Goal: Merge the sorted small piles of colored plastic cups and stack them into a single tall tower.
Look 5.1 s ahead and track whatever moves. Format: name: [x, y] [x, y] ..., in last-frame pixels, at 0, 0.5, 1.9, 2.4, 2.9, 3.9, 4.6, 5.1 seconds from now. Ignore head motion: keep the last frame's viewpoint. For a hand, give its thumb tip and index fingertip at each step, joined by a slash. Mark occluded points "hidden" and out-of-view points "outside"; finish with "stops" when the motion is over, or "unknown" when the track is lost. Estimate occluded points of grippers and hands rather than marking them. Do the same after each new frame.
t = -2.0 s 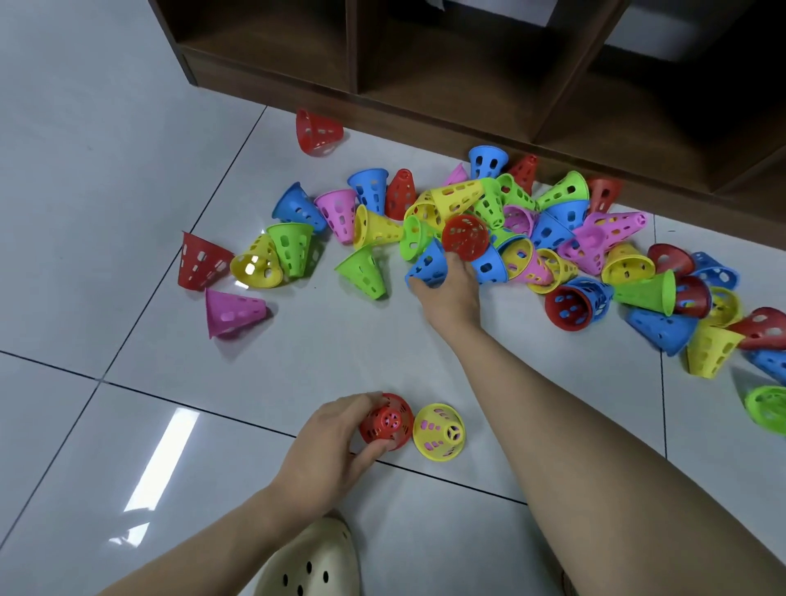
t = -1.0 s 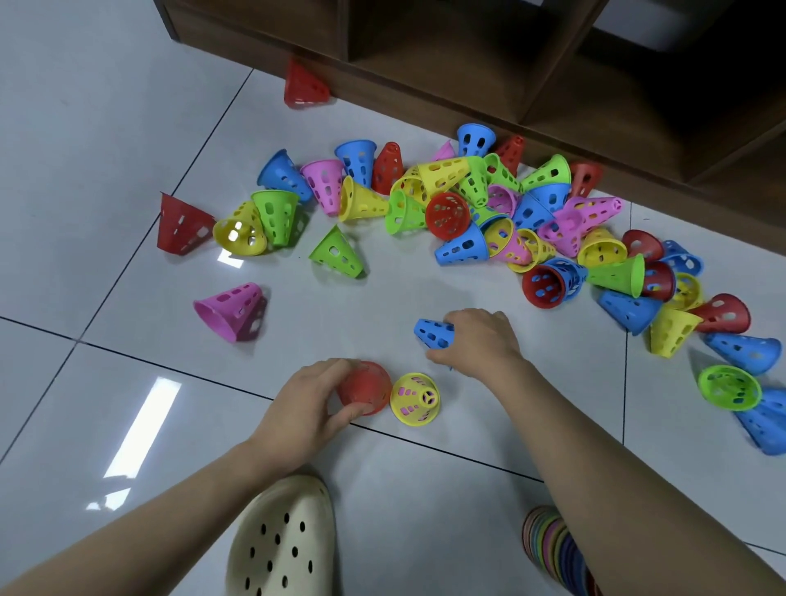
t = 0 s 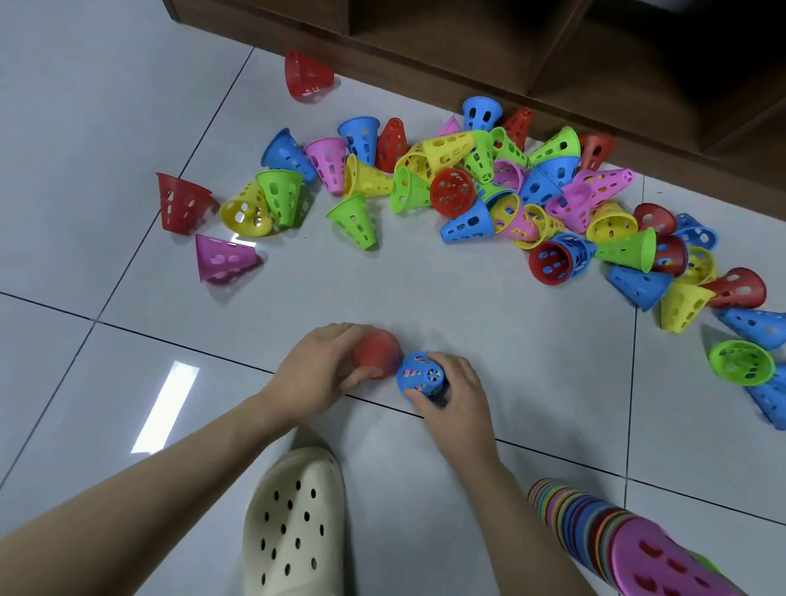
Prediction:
pink perforated cup: [225, 258] [226, 262] [372, 335] stops
green perforated cup: [354, 220] [354, 220] [421, 239] [435, 365] [426, 336] [420, 332] stops
red perforated cup: [183, 203] [183, 203] [183, 203] [183, 203] [183, 203] [204, 194] [337, 236] [348, 247]
green perforated cup: [280, 195] [280, 195] [280, 195] [280, 195] [280, 195] [280, 195] [378, 226] [377, 226]
yellow perforated cup: [248, 210] [248, 210] [248, 210] [248, 210] [248, 210] [248, 210] [352, 276] [384, 276]
left hand: [382, 369]/[376, 335] [242, 274]/[209, 266] [388, 359]/[387, 328] [385, 345]/[380, 315] [384, 339]/[377, 306] [208, 214]/[191, 171] [357, 248]/[328, 211] [372, 258]/[350, 245]
right hand: [409, 395]/[424, 358] [404, 289]/[420, 275] [436, 255]/[433, 266] [431, 386]/[449, 368] [419, 347]/[434, 321] [386, 268]/[399, 255] [365, 231]/[381, 229] [373, 241]/[380, 236]

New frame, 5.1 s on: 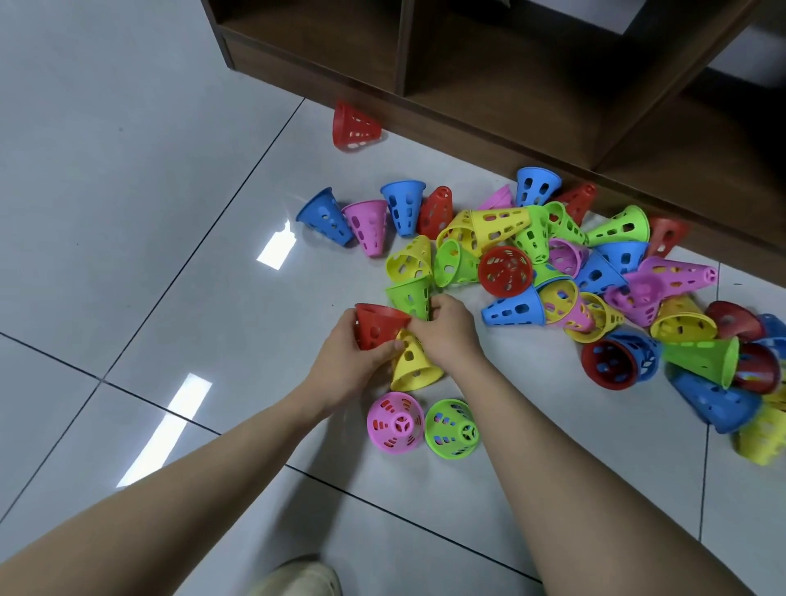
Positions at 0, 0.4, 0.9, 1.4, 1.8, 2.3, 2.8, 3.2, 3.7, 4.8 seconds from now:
red perforated cup: [378, 326] [360, 325] [376, 395] [391, 426] [399, 424] [395, 424] [395, 424] [395, 424] hidden hidden
green perforated cup: [411, 297] [449, 297] [478, 417] [451, 436] [452, 435] [451, 432] [453, 430] stops
yellow perforated cup: [414, 365] [414, 365] [414, 365] [414, 365] [414, 365] [379, 365] [390, 339] [383, 349] [394, 436] [401, 416]
blue perforated cup: [516, 310] [516, 310] [516, 310] [516, 310] [516, 310] [516, 310] [516, 310] [516, 310] [516, 310] [520, 338]
left hand: [403, 344]/[380, 321] [374, 334]/[365, 342] [379, 421]/[372, 367] [388, 442]/[390, 403] [400, 440]/[405, 397] [376, 340]/[347, 340] [396, 366]/[366, 326] [392, 382]/[367, 342] [423, 478]/[407, 427] [413, 443]/[407, 387]
right hand: [406, 319]/[414, 315] [451, 316]/[454, 318] [481, 421]/[499, 391] [451, 435]/[461, 420] [453, 435]/[463, 418] [450, 433]/[460, 411] [451, 431]/[462, 408] [451, 431]/[461, 411] [449, 442]/[469, 426] [535, 342]/[523, 320]

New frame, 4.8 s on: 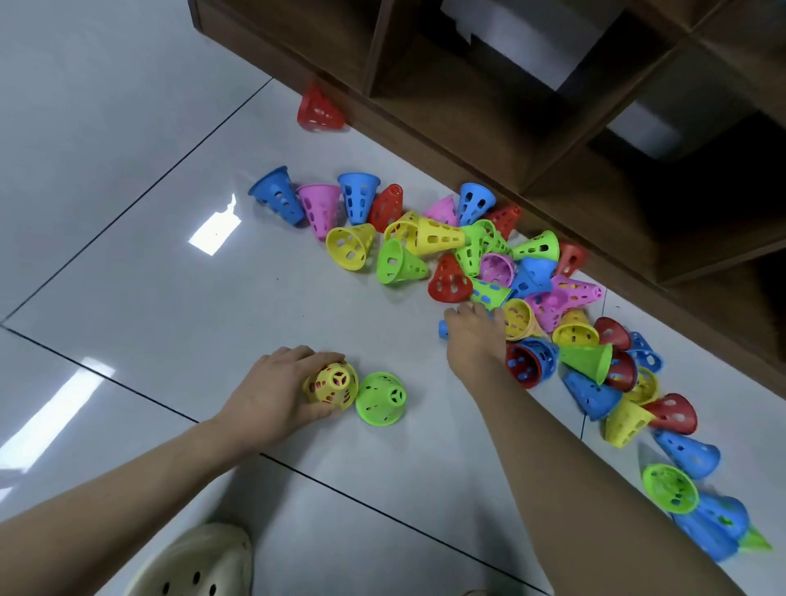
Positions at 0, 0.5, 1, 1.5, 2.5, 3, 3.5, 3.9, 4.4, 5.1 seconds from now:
blue perforated cup: [447, 329] [412, 353] [385, 396] [386, 396] [382, 397] [382, 397] [382, 397] [382, 397] hidden hidden
yellow perforated cup: [350, 246] [350, 246] [353, 247] [362, 271] [336, 375] [332, 375] stops
green perforated cup: [399, 263] [399, 263] [399, 263] [399, 263] [399, 263] [393, 270] [398, 278] [421, 383] [383, 398] [386, 396]
pink perforated cup: [319, 208] [319, 208] [319, 208] [319, 208] [319, 208] [319, 208] [319, 208] [319, 208] [319, 208] [328, 224]
left hand: [342, 408]/[342, 360] [348, 409]/[343, 360] [352, 282]/[349, 231] [366, 293]/[353, 247] [345, 404]/[346, 362] [342, 399]/[340, 359] [338, 398]/[337, 350] [340, 397]/[340, 353] [273, 291]/[320, 259] [295, 232]/[329, 211]
right hand: [459, 333]/[452, 314] [402, 342]/[419, 322] [375, 399]/[393, 376] [375, 396]/[394, 375] [407, 381]/[418, 354] [400, 241]/[410, 277] [378, 283]/[395, 275] [400, 397]/[431, 371] [366, 415]/[391, 381] [366, 415]/[392, 380]

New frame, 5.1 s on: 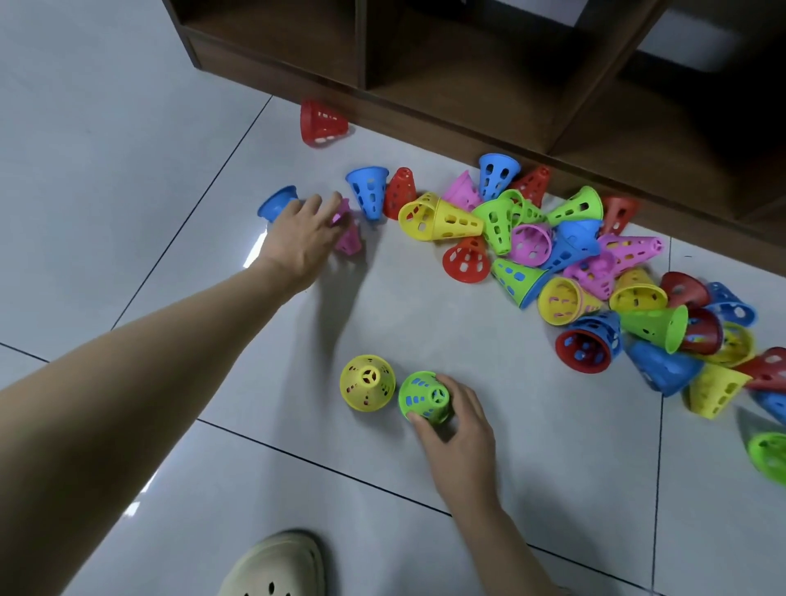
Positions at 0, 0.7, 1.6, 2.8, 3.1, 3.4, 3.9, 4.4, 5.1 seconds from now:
pink perforated cup: [345, 230] [343, 237] [372, 385] [371, 391] [368, 397] [368, 397] [368, 397] [368, 397] hidden
blue perforated cup: [278, 204] [250, 233] [241, 287] [241, 287] [241, 287] [241, 287] [258, 296] [323, 386] [367, 383]
green perforated cup: [518, 281] [518, 281] [511, 278] [479, 330] [423, 400] [423, 404] stops
left hand: [315, 245]/[343, 216] [350, 256]/[331, 232] [385, 406]/[378, 363] [370, 411]/[374, 370] [338, 417]/[354, 363] [279, 342]/[291, 304] [282, 311]/[263, 284] [368, 396]/[351, 348] [386, 405]/[379, 352]
right hand: [412, 416]/[432, 378] [411, 417]/[431, 381] [502, 295]/[524, 263] [474, 317]/[487, 314] [412, 405]/[432, 377] [410, 414]/[433, 389] [411, 411]/[436, 389] [412, 412]/[436, 389] [490, 314]/[528, 302]

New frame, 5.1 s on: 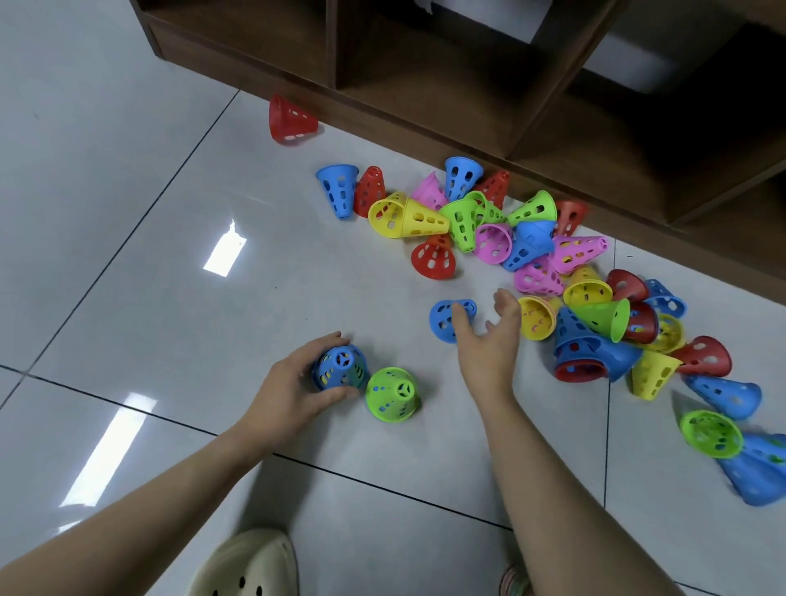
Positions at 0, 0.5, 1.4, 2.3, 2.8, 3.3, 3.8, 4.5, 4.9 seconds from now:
blue perforated cup: [340, 369] [341, 369] [339, 387] [339, 387] [339, 387] [339, 387] hidden hidden hidden
blue perforated cup: [450, 318] [458, 331] [399, 391] [416, 383] [416, 383] [416, 383] [416, 383] [416, 383] hidden
yellow perforated cup: [424, 220] [424, 220] [424, 220] [434, 241] [355, 330] [360, 374] [340, 382] [371, 358] [371, 360]
yellow perforated cup: [537, 317] [537, 317] [537, 317] [537, 317] [529, 311] [511, 335] [515, 323] [451, 358] [426, 376]
pink perforated cup: hidden hidden hidden hidden hidden hidden [505, 365] [481, 323] [481, 323]
yellow perforated cup: hidden hidden hidden hidden hidden hidden [496, 376] [466, 341] [466, 341]
left hand: [358, 394]/[350, 342] [355, 395]/[347, 346] [352, 288]/[353, 261] [440, 262]/[417, 230] [376, 362]/[350, 325] [367, 402]/[356, 359] [348, 412]/[339, 358] [386, 385]/[373, 335] [366, 355]/[369, 336]
right hand: [456, 306]/[491, 295] [460, 320]/[467, 314] [387, 393]/[399, 373] [537, 321]/[538, 325] [520, 303]/[528, 302] [491, 341]/[527, 328] [500, 327]/[516, 316] [440, 359]/[465, 338] [417, 388]/[437, 356]

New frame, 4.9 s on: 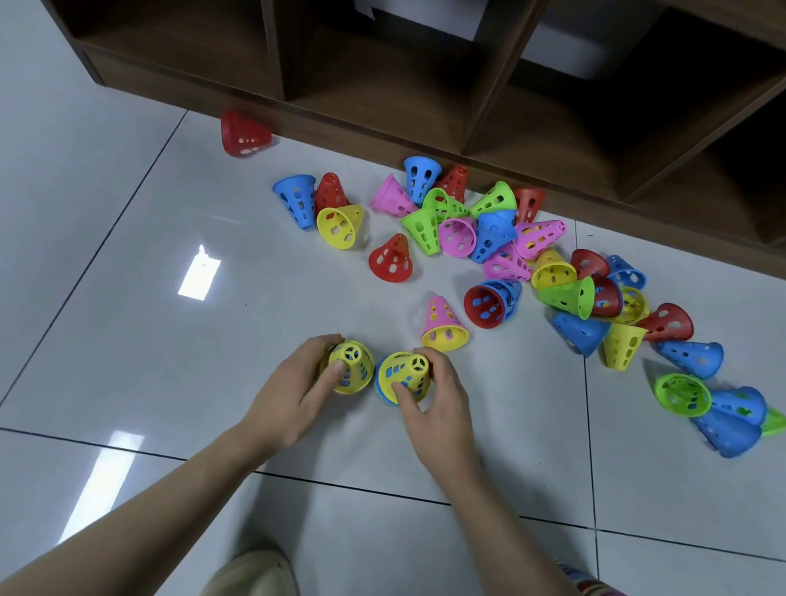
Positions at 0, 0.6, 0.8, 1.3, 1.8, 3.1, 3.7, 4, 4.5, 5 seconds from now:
red perforated cup: [392, 259] [382, 248] [394, 242] [373, 270] [343, 309] [357, 360] stops
pink perforated cup: [442, 321] [442, 321] [442, 321] [442, 321] [460, 318] [462, 337] [410, 375] stops
yellow perforated cup: [445, 338] [445, 338] [445, 338] [445, 338] [475, 331] [475, 370] [470, 386] stops
yellow perforated cup: [340, 225] [340, 225] [340, 225] [340, 225] [340, 225] [340, 225] [340, 225] [340, 225] [350, 215] [342, 259]
left hand: [341, 361]/[344, 342] [392, 237]/[379, 213] [408, 248]/[384, 224] [384, 275]/[345, 275] [343, 342]/[331, 305] [369, 386]/[351, 348] [353, 369]/[351, 346] [348, 244]/[338, 217] [361, 234]/[341, 194] [345, 272]/[320, 255]
right hand: [397, 388]/[413, 354] [401, 393]/[417, 360] [401, 392]/[417, 359] [401, 392]/[417, 359] [464, 339]/[469, 314] [431, 344]/[465, 324] [391, 387]/[411, 354] stops

